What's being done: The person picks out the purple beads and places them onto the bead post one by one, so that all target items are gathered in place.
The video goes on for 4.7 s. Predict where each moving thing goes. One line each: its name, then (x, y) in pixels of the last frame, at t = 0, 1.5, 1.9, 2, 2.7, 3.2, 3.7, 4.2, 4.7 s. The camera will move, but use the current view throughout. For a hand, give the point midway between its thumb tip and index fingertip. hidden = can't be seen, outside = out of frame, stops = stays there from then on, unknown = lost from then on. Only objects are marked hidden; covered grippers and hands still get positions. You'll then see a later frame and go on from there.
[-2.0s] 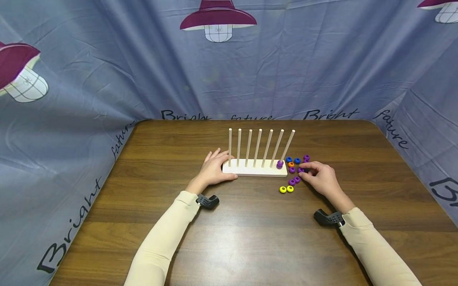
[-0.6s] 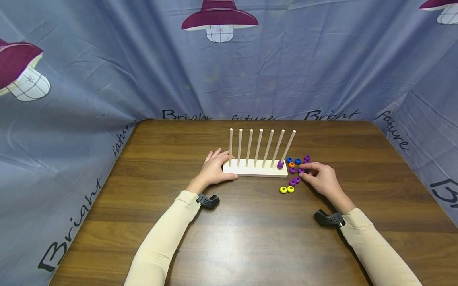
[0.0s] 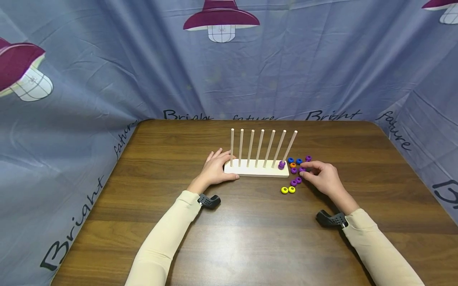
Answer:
purple bead: (302, 170) (307, 141) (307, 133) (306, 132) (299, 128) (296, 131) (295, 133) (295, 134) (283, 162)
right hand: (307, 171) (311, 142) (310, 135) (309, 133) (302, 129) (299, 132) stops

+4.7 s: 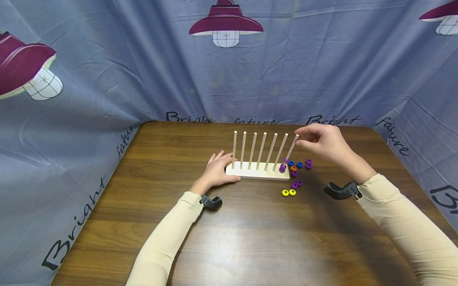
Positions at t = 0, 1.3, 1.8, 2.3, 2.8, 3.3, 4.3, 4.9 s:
right hand: (301, 139) (306, 145) (307, 154) (307, 163) (305, 170) (302, 174) stops

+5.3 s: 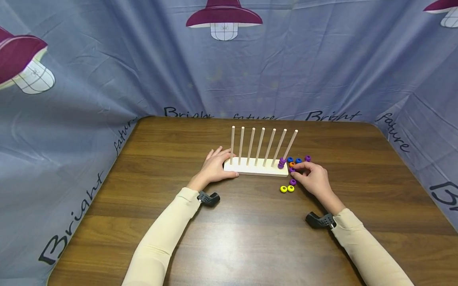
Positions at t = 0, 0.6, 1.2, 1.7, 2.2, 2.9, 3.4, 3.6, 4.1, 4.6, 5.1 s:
purple bead: (293, 170) (293, 170) (292, 171) (292, 171) (292, 171) (292, 171) (292, 171) (292, 172) (294, 170) (301, 150) (305, 133)
right hand: (298, 171) (298, 172) (297, 173) (296, 173) (296, 173) (297, 173) (297, 172) (297, 172) (298, 171) (305, 151) (310, 133)

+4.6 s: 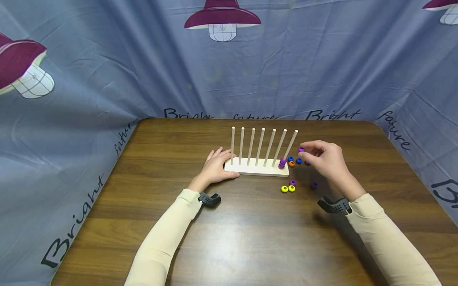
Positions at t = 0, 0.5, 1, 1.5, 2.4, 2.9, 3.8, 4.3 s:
purple bead: (301, 150) (305, 132) (300, 126) (297, 130) (284, 158) stops
right hand: (305, 151) (310, 133) (304, 127) (302, 131) (303, 137) (306, 141) (311, 158) (320, 169)

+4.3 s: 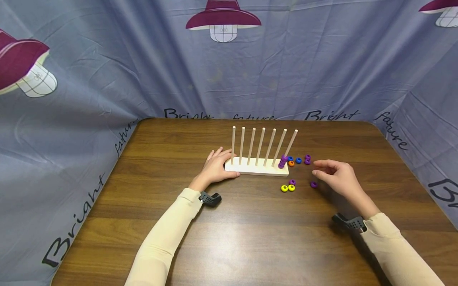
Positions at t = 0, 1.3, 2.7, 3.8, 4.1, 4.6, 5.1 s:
purple bead: (313, 184) (313, 183) (313, 182) (315, 181) (315, 180) (312, 174) (309, 149)
right hand: (319, 169) (319, 182) (318, 184) (319, 182) (319, 180) (316, 173) (313, 149)

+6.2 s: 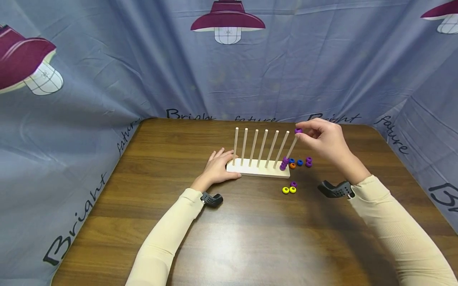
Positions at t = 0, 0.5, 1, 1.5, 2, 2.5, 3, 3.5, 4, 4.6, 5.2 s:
purple bead: (298, 131) (299, 131) (298, 133) (287, 157) stops
right hand: (302, 131) (303, 132) (303, 134) (306, 136) (306, 141) (309, 151) (308, 163) (311, 167) (309, 170) (306, 178) (304, 180)

